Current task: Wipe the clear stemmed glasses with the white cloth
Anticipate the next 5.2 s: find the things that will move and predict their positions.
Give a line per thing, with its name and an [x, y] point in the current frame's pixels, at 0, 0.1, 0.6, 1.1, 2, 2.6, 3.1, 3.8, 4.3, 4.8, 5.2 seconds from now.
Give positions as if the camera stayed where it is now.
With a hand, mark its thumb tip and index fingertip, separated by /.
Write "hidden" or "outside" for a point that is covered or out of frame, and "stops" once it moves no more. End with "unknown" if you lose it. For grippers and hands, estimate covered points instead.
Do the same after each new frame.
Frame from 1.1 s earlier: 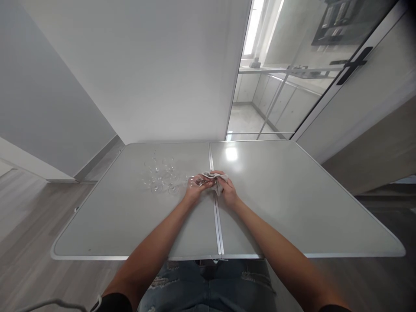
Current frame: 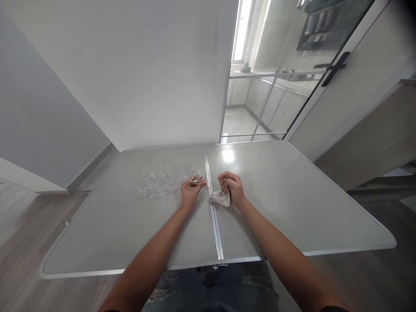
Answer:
white cloth: [220, 198] [219, 198] [220, 200] [219, 200] [241, 183] [244, 183] [235, 186] [218, 192] [220, 191] [220, 183] [216, 168]
clear stemmed glass: [195, 179] [196, 179] [205, 182] [211, 180] [243, 171] [240, 171] [240, 168] stops
clear stemmed glass: [168, 190] [168, 190] [168, 190] [168, 190] [168, 190] [168, 190] [168, 190] [195, 178] [192, 177] [196, 181] [198, 180]
left hand: [205, 181]/[201, 178] [206, 182]/[203, 181] [211, 187]/[210, 183] [216, 189]/[214, 177] [216, 188]/[217, 187] [210, 189]/[214, 192] [207, 181]/[210, 185] [200, 181]/[199, 169] [184, 174]/[190, 172] [188, 175]/[194, 174] [193, 176]/[198, 176]
right hand: [223, 182]/[218, 178] [216, 185]/[211, 181] [211, 188]/[211, 187] [213, 184]/[214, 185] [241, 171]/[241, 173] [246, 172]/[247, 173] [178, 193]/[174, 181] [210, 175]/[213, 178] [225, 182]/[221, 166] [227, 171]/[229, 175] [214, 178]/[219, 172]

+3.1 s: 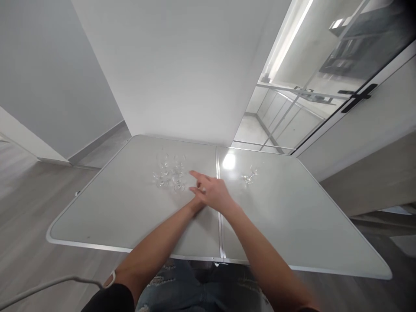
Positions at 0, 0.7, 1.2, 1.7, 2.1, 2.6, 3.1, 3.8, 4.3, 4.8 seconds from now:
white cloth: [247, 191] [234, 193] [233, 192] [231, 185] [231, 170] [240, 170] [236, 177] [226, 183] [232, 181] [229, 181]
clear stemmed glass: [179, 182] [209, 175] [204, 174] [207, 178] [210, 178] [226, 180] [220, 180] [217, 184] [225, 182] [223, 182]
left hand: [221, 181]/[222, 185] [216, 180]/[214, 167] [200, 170]/[205, 169] [204, 171]/[208, 171] [209, 173]/[211, 174] [225, 193]/[226, 176] [215, 180]/[215, 178] [208, 179]/[209, 180] [225, 189]/[222, 181] [223, 188]/[221, 185]
right hand: [195, 187]/[192, 174] [230, 176]/[231, 178] [239, 185]/[237, 168] [240, 175]/[240, 179] [228, 179]/[233, 174] [241, 173]/[241, 172] [235, 176]/[236, 175] [233, 184]/[229, 171] [241, 173]/[238, 170] [239, 174]/[237, 172]

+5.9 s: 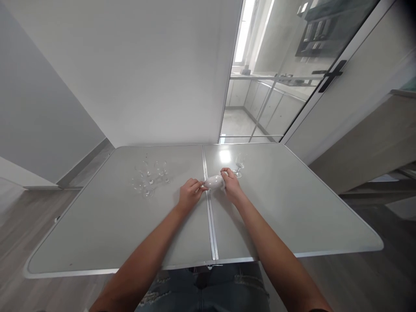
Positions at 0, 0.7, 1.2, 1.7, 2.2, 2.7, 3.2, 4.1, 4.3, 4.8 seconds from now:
white cloth: hidden [215, 183] [217, 182] [222, 174] [223, 179] [216, 180] [211, 175] [207, 182] [211, 183] [212, 179]
clear stemmed glass: [211, 183] [210, 185] [211, 183] [204, 180] [204, 178] [212, 185] [208, 179] [204, 185] [206, 185] [209, 183]
left hand: [207, 188]/[206, 186] [206, 186]/[202, 192] [206, 188]/[204, 185] [202, 182]/[199, 183] [199, 182]/[197, 181] [208, 190]/[206, 191] [202, 182]/[200, 188] [206, 187]/[203, 190] [208, 190]/[203, 191] [204, 185]/[201, 185]

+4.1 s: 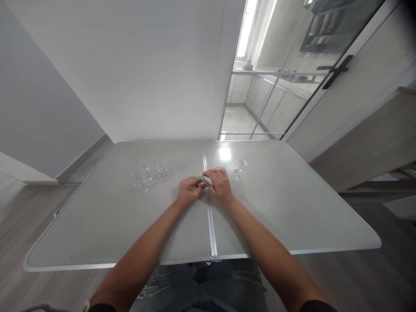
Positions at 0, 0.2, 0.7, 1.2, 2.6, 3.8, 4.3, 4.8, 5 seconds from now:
white cloth: [207, 179] [211, 180] [212, 176] [212, 168] [208, 172] [208, 176] [205, 179] [217, 176] [214, 178]
clear stemmed glass: [204, 182] [206, 182] [209, 180] [200, 177] [199, 180] [201, 174] [203, 184] [213, 184] [212, 182]
left hand: [205, 184]/[203, 187] [207, 187]/[203, 188] [204, 182]/[201, 182] [199, 177]/[198, 180] [201, 180]/[198, 186] [198, 175]/[198, 178] [205, 186]/[201, 191] [209, 187]/[204, 189] [207, 183]/[202, 187]
right hand: [206, 181]/[203, 176] [208, 180]/[205, 178] [221, 168]/[215, 169] [204, 183]/[197, 173] [202, 185]/[194, 177] [213, 176]/[210, 163] [205, 181]/[198, 175] [222, 165]/[213, 170] [221, 165]/[208, 172]

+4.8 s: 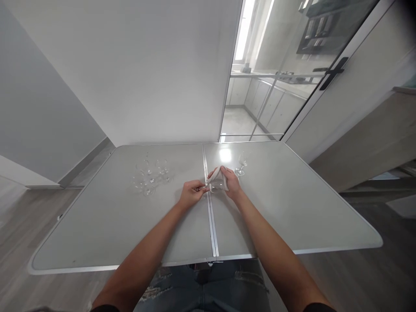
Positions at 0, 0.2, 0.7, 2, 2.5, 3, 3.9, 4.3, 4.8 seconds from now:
white cloth: [217, 177] [215, 179] [213, 174] [217, 180] [210, 179] [208, 181] [206, 185] [205, 187] [204, 183]
clear stemmed glass: [213, 185] [212, 183] [205, 175] [212, 182] [209, 174] [202, 171] [205, 173] [202, 172] [197, 174]
left hand: [210, 188]/[205, 191] [207, 184]/[203, 188] [201, 176]/[200, 183] [208, 185]/[203, 191] [204, 177]/[206, 176] [199, 176]/[196, 178] [202, 178]/[200, 179] [194, 175]/[202, 169] [196, 177]/[199, 171]
right hand: [222, 166]/[213, 171] [221, 166]/[209, 173] [220, 172]/[216, 160] [224, 167]/[211, 172] [219, 171]/[208, 165] unknown

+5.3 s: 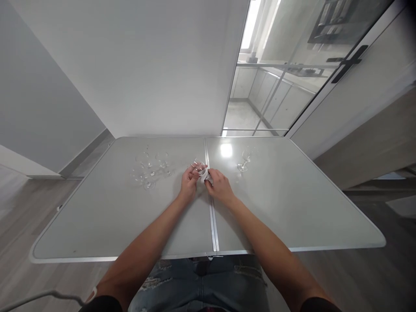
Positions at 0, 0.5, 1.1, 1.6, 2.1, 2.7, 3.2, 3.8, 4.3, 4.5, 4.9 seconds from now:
white cloth: [205, 177] [205, 181] [203, 181] [207, 183] [207, 182] [204, 176] [204, 176] [221, 169] [207, 173] [215, 171] [214, 173]
clear stemmed glass: [198, 168] [198, 169] [196, 168] [196, 168] [196, 167] [198, 167] [197, 168] [198, 169] [196, 172] [201, 180] [195, 179]
left hand: [197, 171]/[200, 165] [195, 171]/[201, 165] [194, 171]/[200, 165] [194, 172]/[201, 165] [194, 172]/[201, 165] [195, 170]/[200, 165] [196, 169]/[199, 165] [192, 169]/[196, 162] [202, 178]/[197, 163] [212, 183]/[208, 172] [207, 177]/[205, 176]
right hand: [207, 181]/[205, 178] [206, 179]/[204, 182] [205, 181]/[204, 182] [208, 178]/[205, 183] [207, 179]/[205, 182] [205, 180]/[206, 180] [205, 180]/[206, 179] [221, 166]/[219, 173] [207, 174]/[209, 171] [207, 176]/[210, 172] [213, 169]/[211, 169]

